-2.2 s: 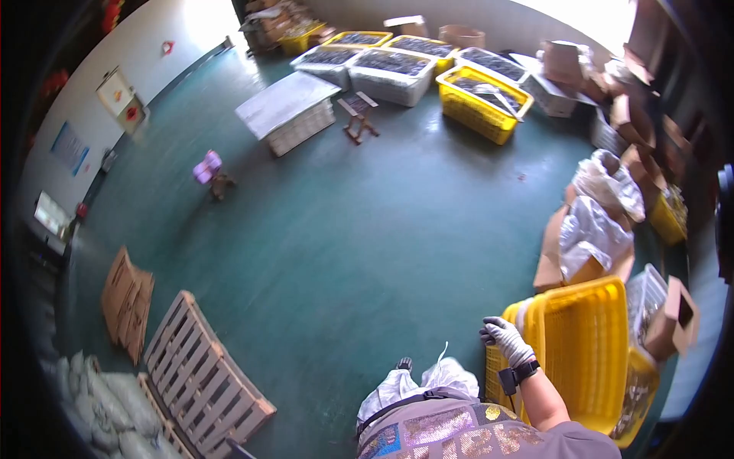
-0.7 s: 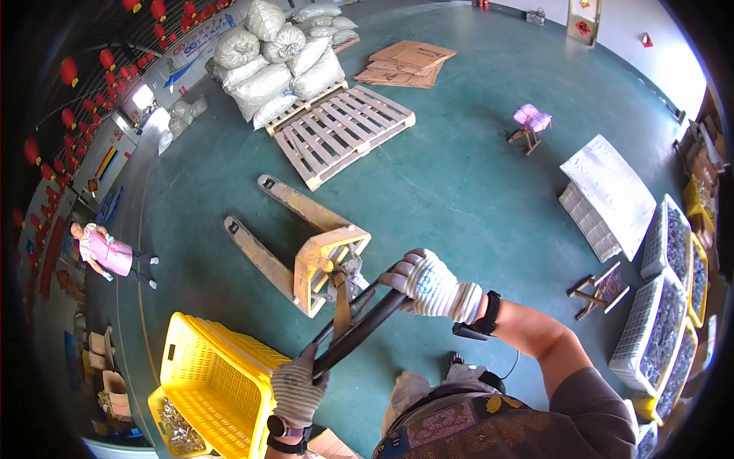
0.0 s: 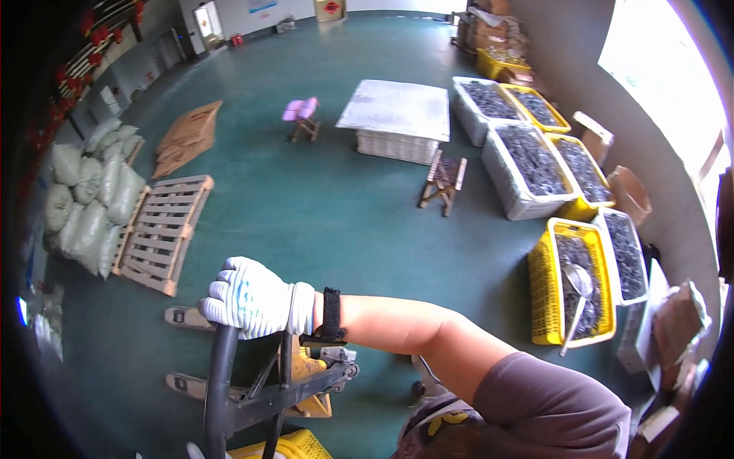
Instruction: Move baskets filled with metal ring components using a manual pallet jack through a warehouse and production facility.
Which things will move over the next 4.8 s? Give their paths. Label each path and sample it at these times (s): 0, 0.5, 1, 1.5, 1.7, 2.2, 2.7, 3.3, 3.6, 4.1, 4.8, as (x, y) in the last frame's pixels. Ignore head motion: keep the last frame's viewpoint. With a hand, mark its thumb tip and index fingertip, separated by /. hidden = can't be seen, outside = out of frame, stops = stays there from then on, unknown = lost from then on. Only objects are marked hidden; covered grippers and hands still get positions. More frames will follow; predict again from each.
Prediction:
yellow manual pallet jack: (300, 379) (330, 372) (419, 368) stops
wire skimmer with wooden handle: (579, 293) (579, 293) (579, 293) (579, 293) (579, 293) (578, 267) (590, 254) (623, 241) (615, 242) (584, 247) (568, 254)
left hand: (221, 449)/(195, 448) outside (530, 283)/(518, 270) (545, 154)/(538, 144) (568, 150)/(565, 143) (593, 188)/(593, 189) (592, 211)/(592, 214) (618, 254)/(609, 262) (613, 244)/(611, 249) (581, 249)/(573, 250) (565, 265)/(562, 264)
right hand: (228, 329)/(217, 311) (290, 321)/(279, 298) (530, 286)/(522, 285) (573, 288)/(569, 291) (575, 287)/(572, 290) (571, 292)/(572, 296) (577, 264)/(575, 268) (618, 243)/(612, 244) (622, 274)/(614, 277) (546, 361)/(542, 365) (511, 365)/(508, 370)

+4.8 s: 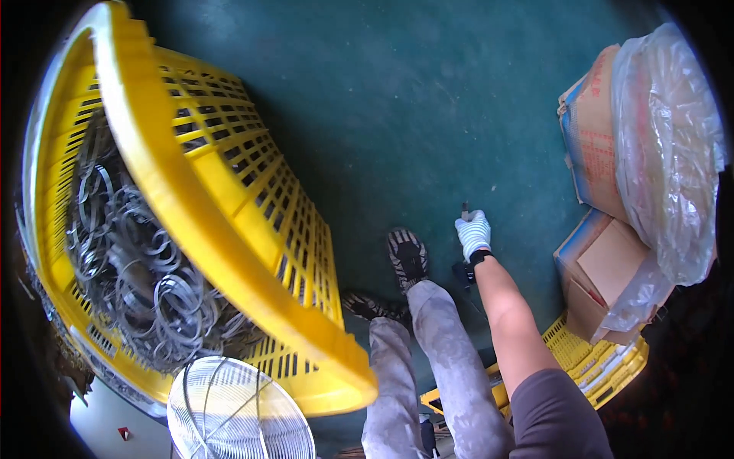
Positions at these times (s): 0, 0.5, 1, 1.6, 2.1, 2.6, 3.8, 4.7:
wire skimmer with wooden handle: (243, 419) outside hidden hidden hidden hidden hidden hidden
small red-handled snips: (466, 213) (557, 338) hidden hidden hidden hidden hidden hidden
right hand: (461, 220)/(470, 218) (546, 331)/(549, 320) unknown

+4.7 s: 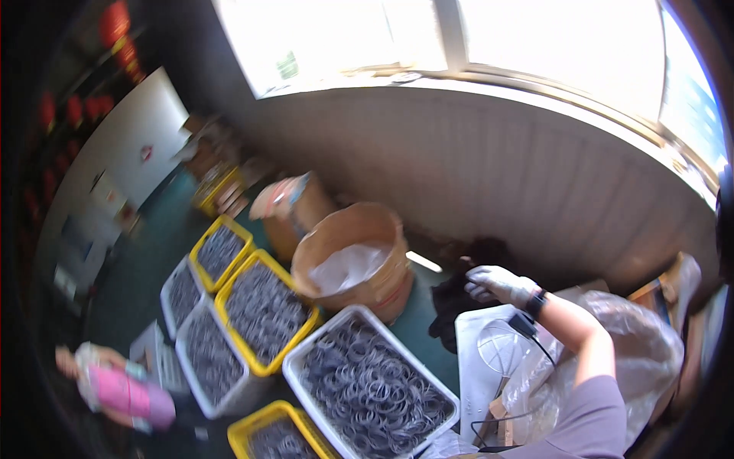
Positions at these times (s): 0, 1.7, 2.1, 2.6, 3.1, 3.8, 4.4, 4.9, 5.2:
right hand: (468, 276)/(472, 280) outside outside outside outside outside outside outside outside

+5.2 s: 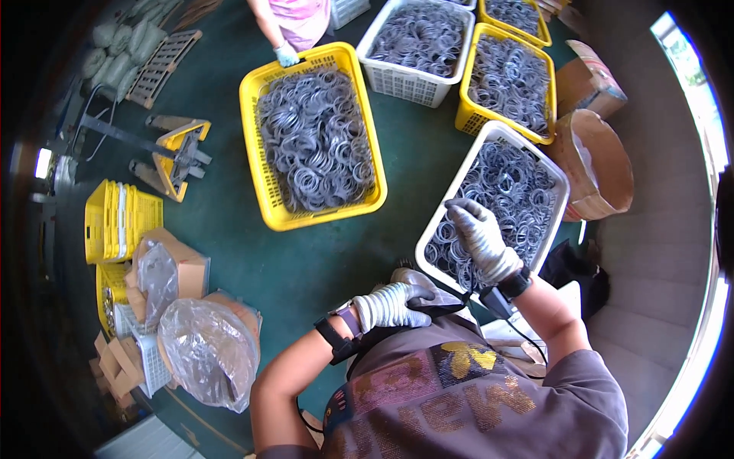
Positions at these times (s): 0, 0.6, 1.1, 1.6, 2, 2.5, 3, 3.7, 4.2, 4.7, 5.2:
left hand: (427, 324)/(432, 297) (371, 332)/(371, 310) (384, 367)/(377, 358) (365, 410)/(358, 396) (350, 417)/(339, 403) (361, 423)/(359, 412) (356, 426)/(355, 417) (334, 419)/(339, 417) (309, 418)/(315, 413) (352, 438)/(359, 436) (290, 331)/(291, 309)
right hand: (454, 209)/(448, 208) (399, 310)/(384, 278) (377, 342)/(358, 319) (380, 360)/(358, 357) (373, 408)/(368, 396) (373, 424)/(373, 405) (376, 406)/(374, 388) (387, 395)/(385, 381) (374, 405)/(366, 387) (384, 361)/(376, 355) (427, 236)/(425, 235)

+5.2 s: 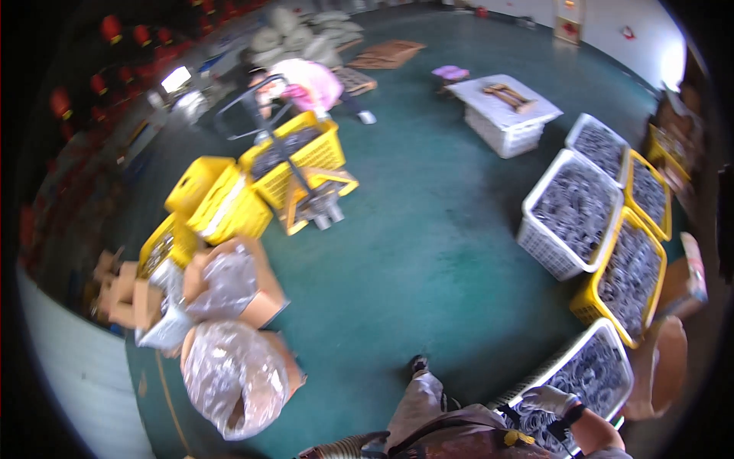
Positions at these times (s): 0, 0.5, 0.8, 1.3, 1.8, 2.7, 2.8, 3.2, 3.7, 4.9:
white basket of metal rings: (571, 210) (571, 210) (571, 210) (562, 228) (561, 224) (509, 253) (510, 252) (512, 248) (509, 242) (493, 228)
left hand: (383, 458)/(388, 437) (370, 308)/(376, 301) (407, 306)/(410, 298) (400, 325)/(397, 325) (391, 328)/(391, 331) (329, 380)/(331, 379) (339, 371)/(341, 371) (334, 371)/(334, 372) (330, 359)/(329, 363) (354, 360)/(352, 359)
right hand: (524, 402)/(519, 399) (500, 405)/(496, 406) (503, 334)/(502, 333) (539, 288)/(545, 281) (525, 276)/(529, 279) (454, 337)/(455, 337) (457, 337)/(458, 336) (459, 323)/(463, 324) (468, 311)/(470, 310) (503, 320)/(503, 312)

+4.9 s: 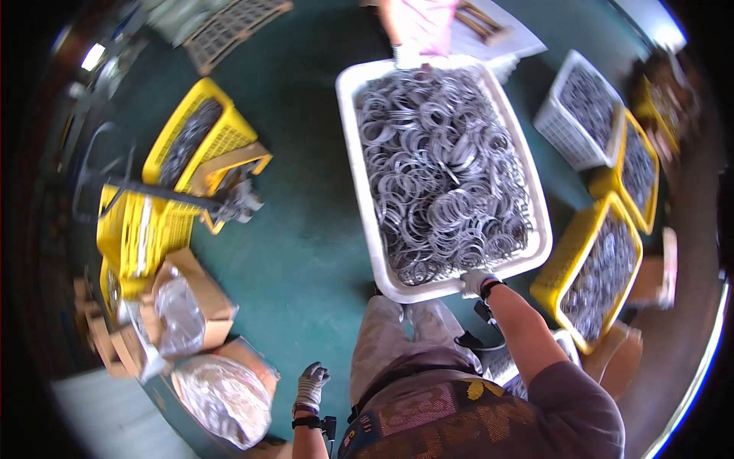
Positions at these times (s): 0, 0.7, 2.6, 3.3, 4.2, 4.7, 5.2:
white basket of metal rings: (442, 178) (465, 123) (318, 14) (268, 9) (210, 6) (207, 23) (231, 25)
left hand: (320, 371)/(318, 364) (479, 366)/(477, 362) (352, 162)/(351, 164) (418, 115)/(422, 111) (294, 137)/(289, 143) (195, 62)/(191, 78) (223, 69)/(216, 74)
right hand: (461, 295)/(461, 282) (501, 192)/(498, 188) (377, 41)/(377, 41) (336, 23)/(336, 23) (237, 12)/(239, 12) (237, 23)/(238, 22) (259, 23)/(261, 24)

